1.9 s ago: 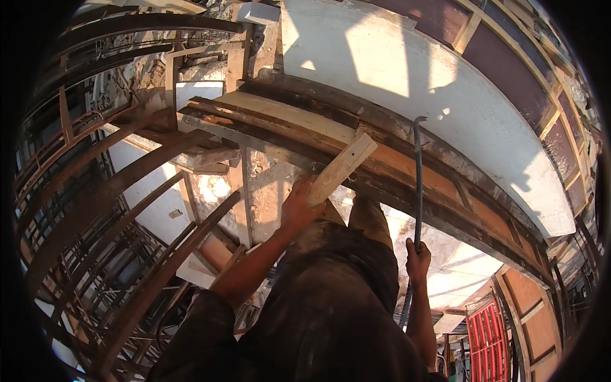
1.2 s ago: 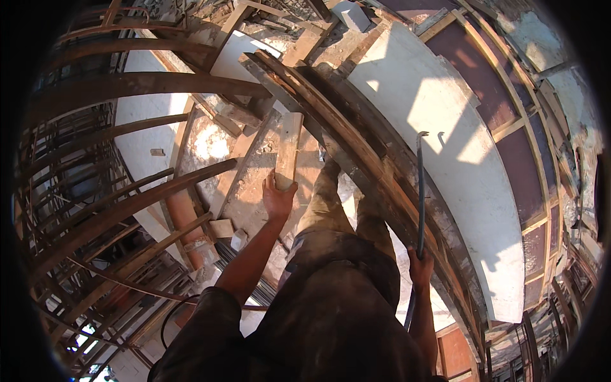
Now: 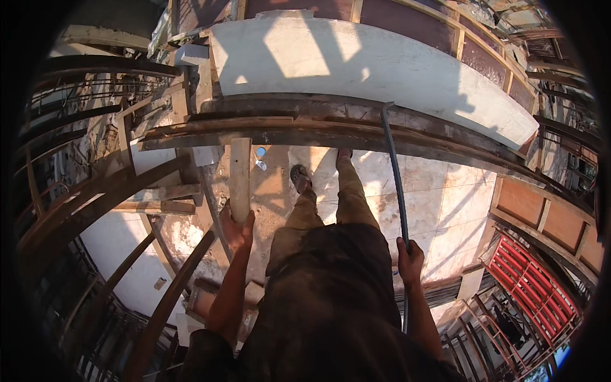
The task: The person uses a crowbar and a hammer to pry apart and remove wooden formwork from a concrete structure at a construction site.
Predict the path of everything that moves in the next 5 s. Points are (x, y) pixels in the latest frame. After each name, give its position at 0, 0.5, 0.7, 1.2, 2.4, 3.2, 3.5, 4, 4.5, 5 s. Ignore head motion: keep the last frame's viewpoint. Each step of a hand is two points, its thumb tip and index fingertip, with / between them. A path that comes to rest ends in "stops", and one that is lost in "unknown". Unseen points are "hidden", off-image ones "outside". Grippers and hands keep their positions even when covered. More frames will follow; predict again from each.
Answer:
short pale wooden block: (240, 180) (274, 120) (310, 117) (342, 122) (331, 86) (280, 126) (277, 149) (249, 169) (153, 235) (88, 318)
dark blue steel crowbar: (401, 205) (412, 131) (402, 134) (393, 151) (377, 131) (327, 150) (318, 161) (281, 172) (192, 239) (120, 268)
long orange formwork panel with dark timber frame: (329, 132) (329, 132) (379, 131) (393, 135) (429, 122) (383, 132) (365, 139) (358, 134) (369, 99) (350, 108)
left hand: (251, 212)/(230, 201) (278, 141)/(257, 125) (304, 137)/(287, 118) (335, 141)/(326, 122) (336, 89)/(339, 85) (268, 121)/(288, 105) (265, 147)/(283, 129) (236, 188)/(253, 142) (143, 276)/(149, 180) (97, 338)/(68, 265)
right hand: (402, 237)/(405, 252) (422, 144)/(428, 144) (414, 147)/(419, 141) (392, 166)/(404, 152) (387, 153)/(384, 150) (355, 133)/(357, 126) (355, 127)/(362, 132) (364, 125)/(375, 135) (399, 83)/(414, 102) (384, 84)/(389, 98)

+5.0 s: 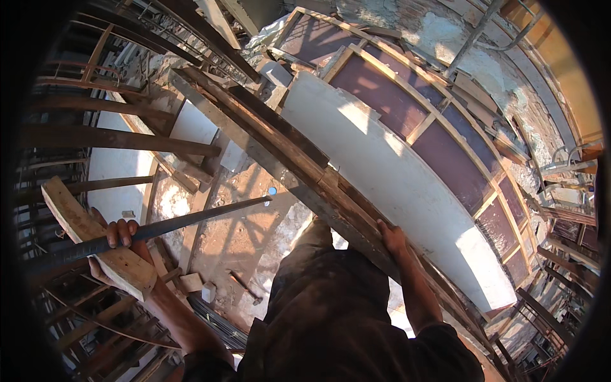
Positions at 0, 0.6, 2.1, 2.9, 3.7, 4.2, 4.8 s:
short pale wooden block: (95, 244) hidden (205, 151) (273, 153) (285, 150) (294, 140) (282, 151)
dark blue steel crowbar: (134, 234) (245, 245) (236, 186) (285, 192) (299, 159) (360, 149) (395, 208)
long orange formwork panel with dark timber frame: (353, 212) (396, 240) (364, 228) (367, 237) (365, 220) (367, 206) (336, 212)
left hand: (94, 258)/(99, 205) (161, 180)/(180, 177) (192, 173)/(226, 150) (266, 173)/(282, 156) (277, 121)/(305, 120) (297, 129)/(303, 129) (290, 176)/(269, 161)
right hand: (384, 216)/(384, 226) (377, 213)/(379, 220) (359, 215)/(362, 221) (347, 221)/(348, 231) (358, 211)/(358, 206) (385, 224)/(388, 222) (404, 210)/(406, 218)

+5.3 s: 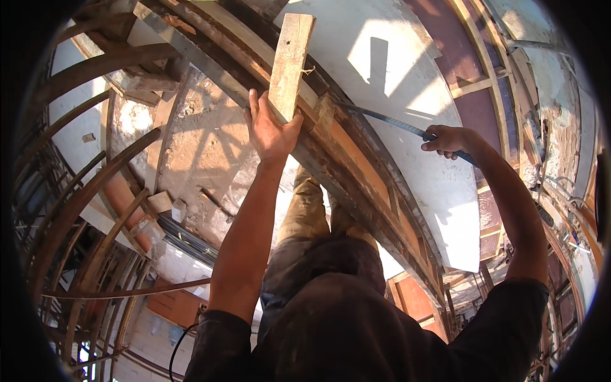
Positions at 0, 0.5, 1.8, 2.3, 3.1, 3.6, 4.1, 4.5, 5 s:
short pale wooden block: (290, 69) (290, 72) (289, 66) (288, 67) (301, 70) (305, 83) (328, 106) (332, 107) (333, 106)
dark blue steel crowbar: (430, 137) (430, 122) (365, 196) (379, 190) (395, 168) (451, 110) (448, 98) (444, 83) (437, 61)
left hand: (298, 114)/(269, 91) (295, 118)/(267, 94) (297, 115)/(269, 92) (299, 115)/(271, 93) (304, 114)/(279, 90) (289, 88)/(297, 75) (320, 116)/(315, 102) (325, 114)/(322, 103) (328, 109)/(323, 100)
right hand: (425, 148)/(430, 145) (417, 125)/(424, 126) (359, 188)/(364, 185) (364, 177)/(366, 180) (395, 176)/(394, 164) (436, 109)/(439, 114) (431, 99)/(436, 104) (426, 80)/(444, 93) (430, 64)/(438, 71)

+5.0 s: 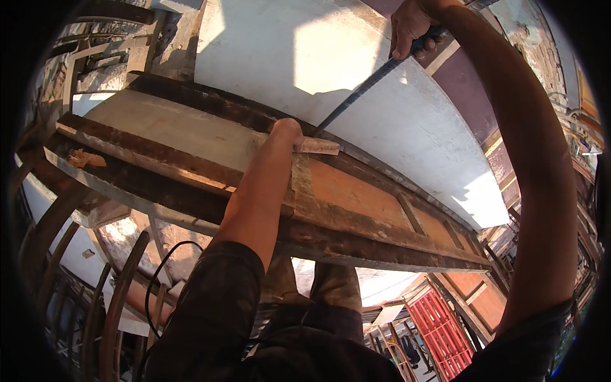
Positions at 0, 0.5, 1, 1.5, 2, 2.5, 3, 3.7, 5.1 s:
short pale wooden block: (304, 145) (302, 146) (295, 143) (310, 148) (303, 145) (305, 147) (355, 137) (358, 355) (356, 344)
dark blue steel crowbar: (411, 48) (428, 189) (378, 232) (399, 194) (419, 113) (417, 155) (410, 197) (324, 270) (318, 287)
long orange formwork panel with dark timber frame: (329, 196) (329, 196) (329, 196) (329, 196) (329, 196) (329, 196) (327, 186) (419, 287) (411, 331)
left hand: (300, 153)/(289, 142) (295, 150)/(288, 142) (276, 150)/(276, 129) (297, 156)/(293, 138) (297, 153)/(286, 143) (294, 159)/(288, 142) (339, 157)/(328, 121) (331, 374)/(339, 360) (335, 355)/(359, 341)
right hand: (405, 56)/(416, 61) (425, 190)/(419, 176) (396, 228)/(393, 219) (405, 202)/(403, 194) (420, 147)/(415, 137) (415, 164)/(412, 164) (418, 214)/(417, 213) (346, 355)/(340, 338) (338, 347)/(323, 342)

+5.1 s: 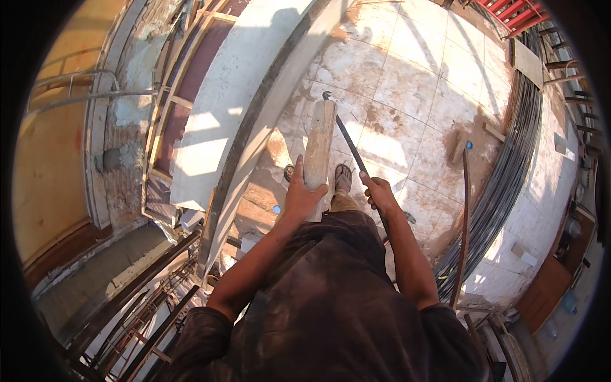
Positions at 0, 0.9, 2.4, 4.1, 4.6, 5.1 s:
short pale wooden block: (318, 158) (242, 76) (252, 40) (244, 52) (247, 52) (249, 52)
dark blue steel crowbar: (360, 164) (374, 149) (378, 120) stops
long orange formwork panel with dark timber frame: (263, 110) (263, 110) (310, 67) (275, 67) stops
hammer with orange and black handle: (409, 218) (409, 218) (396, 239) (396, 195) (346, 84) (315, 73)
left hand: (323, 187)/(299, 158) (245, 96)/(245, 87) (251, 38)/(256, 34) (250, 71)/(236, 64) (251, 69)/(238, 58) (253, 68)/(240, 58)
right hand: (364, 173)/(364, 187) (369, 158)/(371, 162) (385, 222)/(382, 227) (387, 182)/(381, 186) (337, 87)/(337, 90) (308, 74)/(309, 78)

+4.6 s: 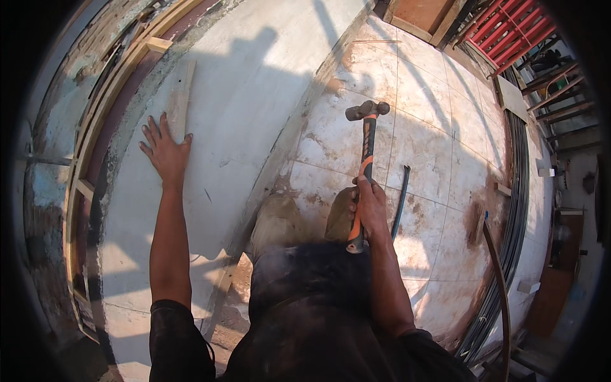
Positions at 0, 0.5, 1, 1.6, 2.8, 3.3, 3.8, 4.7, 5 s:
short pale wooden block: (180, 101) (185, 101) (180, 103) (178, 106) (178, 108) (184, 101) (174, 112) (169, 121) (167, 124)
hammer with orange and black handle: (366, 170) (297, 144) (302, 140) (303, 125) (345, 123) (342, 113) (388, 41) (358, 66) (378, 46)
right hand: (361, 179)/(356, 185) (288, 149)/(289, 157) (297, 144)/(297, 150) (290, 134)/(290, 142) (316, 134)/(316, 141) (329, 119)/(330, 126) (376, 42)/(378, 48) (354, 69)/(356, 72) (369, 52)/(371, 56)

